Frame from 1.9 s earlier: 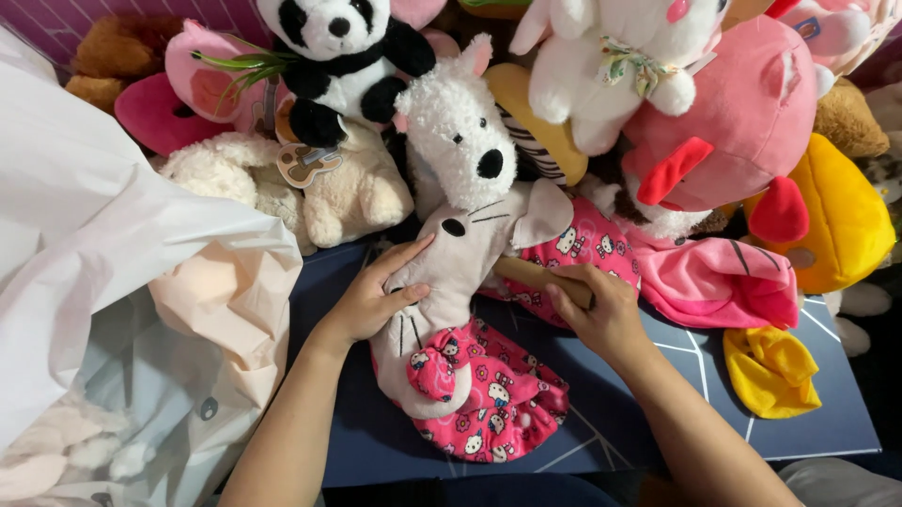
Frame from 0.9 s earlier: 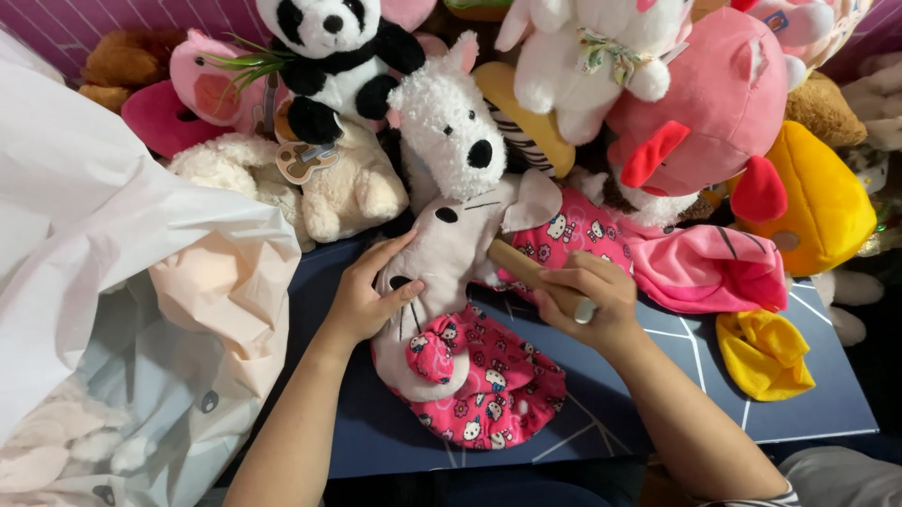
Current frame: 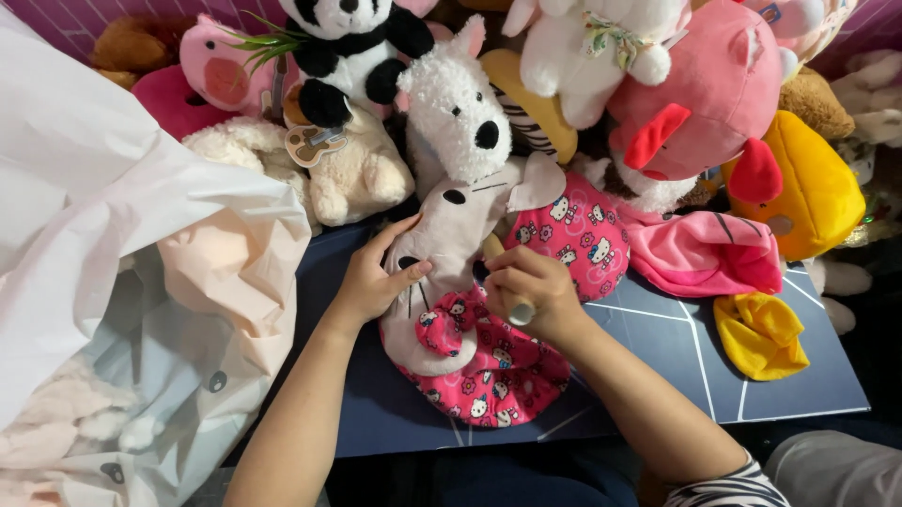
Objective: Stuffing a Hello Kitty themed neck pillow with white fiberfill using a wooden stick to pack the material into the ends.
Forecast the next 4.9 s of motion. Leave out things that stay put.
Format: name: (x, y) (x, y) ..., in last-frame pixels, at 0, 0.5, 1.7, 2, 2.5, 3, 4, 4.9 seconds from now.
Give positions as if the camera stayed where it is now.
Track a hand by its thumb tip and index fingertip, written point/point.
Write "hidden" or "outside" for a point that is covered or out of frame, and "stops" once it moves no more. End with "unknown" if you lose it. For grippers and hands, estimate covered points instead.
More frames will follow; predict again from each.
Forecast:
wooden stick: (505, 275) (562, 309) (558, 337) (542, 348) (554, 346) (537, 356) (546, 348) (530, 326)
left hand: (434, 266)/(420, 216) (431, 265)/(416, 217) (402, 242)/(403, 220) (406, 244)/(405, 221) (390, 262)/(372, 282) (443, 389)/(430, 399) (407, 371)/(399, 391) (394, 366)/(395, 359)
right hand: (492, 278)/(492, 285) (581, 330)/(565, 315) (582, 343)/(563, 332) (558, 359)/(539, 347) (572, 361)/(579, 347) (567, 370)/(548, 353) (598, 362)/(579, 338) (572, 359)/(563, 331)

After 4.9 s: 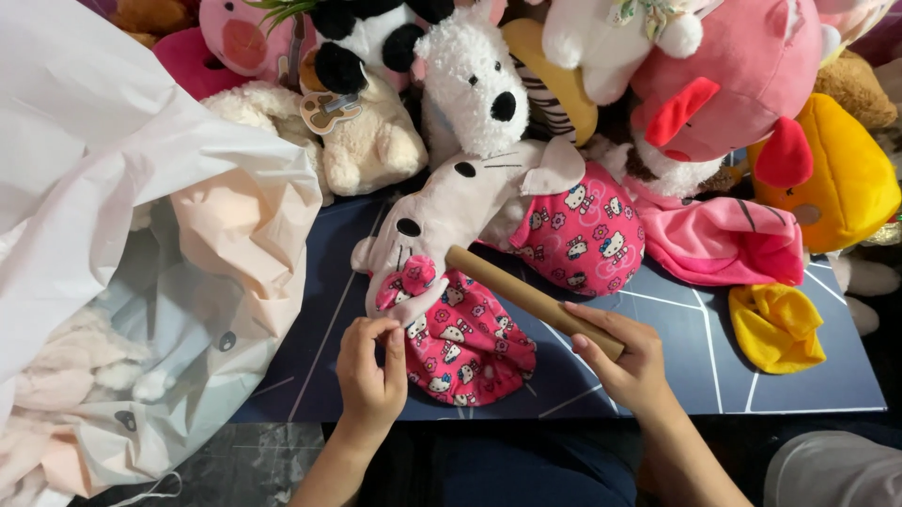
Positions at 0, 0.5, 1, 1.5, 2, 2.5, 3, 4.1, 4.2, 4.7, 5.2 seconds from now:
wooden stick: (534, 303) (521, 315) (481, 280) (532, 304) (510, 270) (495, 271) (480, 272) (490, 312) (489, 304) (485, 281) (485, 318)
left hand: (395, 333)/(397, 327) (422, 342)/(424, 339) (457, 363)/(459, 364) (423, 342)/(379, 328) (414, 330)/(400, 303) (414, 336)/(415, 330) (424, 351)/(413, 352) (421, 327)/(434, 307) (430, 332)/(441, 310) (429, 335)/(429, 306) (419, 328)/(416, 320)
right hand: (575, 337)/(568, 309) (553, 343)/(547, 316) (486, 317)/(508, 335) (555, 320)/(541, 298) (527, 262)/(504, 260) (491, 314)/(482, 290) (490, 298)/(479, 267) (498, 336)/(498, 350) (494, 325)/(497, 345) (493, 305)/(495, 300) (501, 378)/(476, 359)

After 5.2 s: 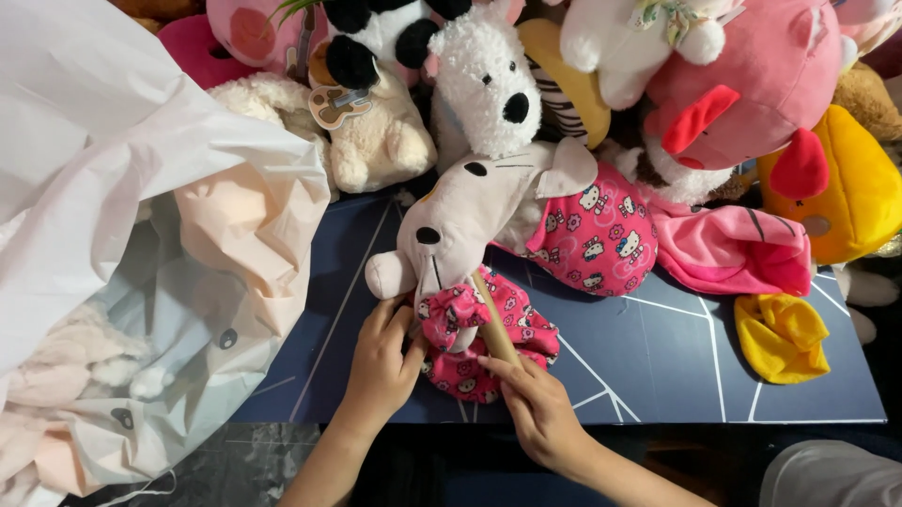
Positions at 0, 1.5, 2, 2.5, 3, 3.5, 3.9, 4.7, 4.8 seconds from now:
wooden stick: (492, 321) (492, 289) (505, 288) (527, 273) (490, 253) (513, 272) (519, 289) (487, 265) (489, 268)
left hand: (425, 329)/(421, 321) (424, 334)/(423, 314) (427, 328)/(428, 315) (429, 326)/(425, 331) (445, 336)/(439, 333) (442, 330)/(433, 328) (437, 325)/(430, 320) (437, 339)/(438, 328) (441, 338)/(444, 326)
right hand: (507, 382)/(482, 362) (511, 352)/(481, 324) (507, 328)/(519, 274) (539, 300)/(527, 259) (524, 290)/(493, 252) (526, 295)/(515, 255) (540, 333)/(526, 302) (519, 299)/(493, 264) (513, 296)/(488, 257)

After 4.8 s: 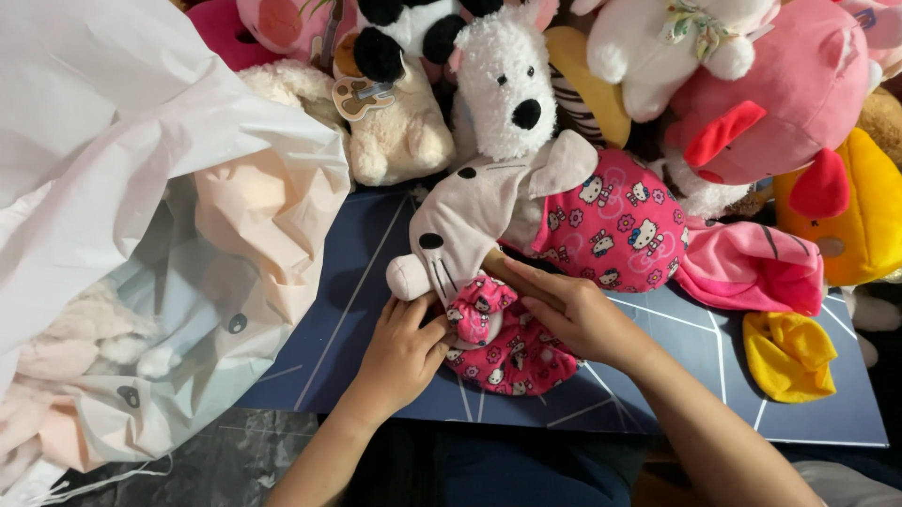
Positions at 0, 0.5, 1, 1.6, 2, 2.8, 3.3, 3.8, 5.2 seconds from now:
Hello Kitty neck pillow: (474, 223) (474, 217) (474, 219) (468, 220) (476, 221) (497, 230) (491, 230) (484, 223) (483, 227)
wooden stick: (503, 269) (515, 271) (533, 290) (505, 264) (554, 285) (627, 316) (624, 309) (609, 315) (595, 320)
left hand: (451, 336)/(453, 325) (443, 325)/(435, 316) (454, 341)/(446, 284) (459, 345)/(457, 320) (452, 342)/(452, 307) (453, 252)/(448, 200) (440, 262)/(433, 210) (409, 236)/(403, 202) (282, 249)/(277, 248)
right hand: (525, 298)/(502, 258) (533, 281)/(513, 265) (549, 313)/(539, 286) (510, 274)/(507, 250) (582, 303)/(570, 290) (668, 330)/(680, 318) (667, 317)/(684, 300) (646, 331)/(655, 303) (656, 299)/(660, 307)

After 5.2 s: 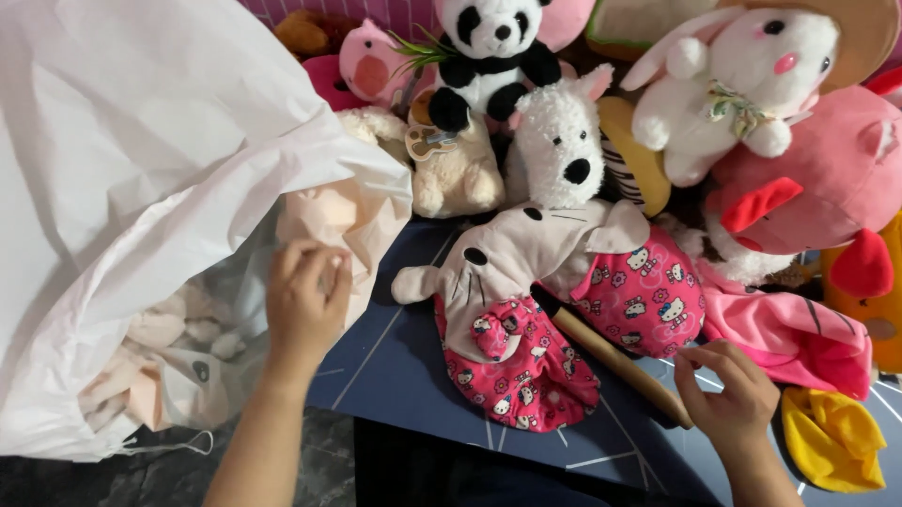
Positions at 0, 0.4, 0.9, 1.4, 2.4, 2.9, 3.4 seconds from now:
handful of white fiberfill: hidden hidden hidden hidden (310, 237) (451, 217) (452, 235)
left hand: (347, 259)/(342, 258) (291, 184)/(280, 154) (305, 220)/(284, 187) (311, 225)/(303, 197) (362, 245)/(350, 227) (419, 237)/(455, 208) (467, 268)/(442, 215)
right hand: (682, 350)/(685, 357) (715, 306)/(714, 313) (716, 301)/(718, 309) (702, 304)/(702, 306) (692, 307)/(691, 310) (687, 315)/(685, 319) (684, 315)/(683, 317)

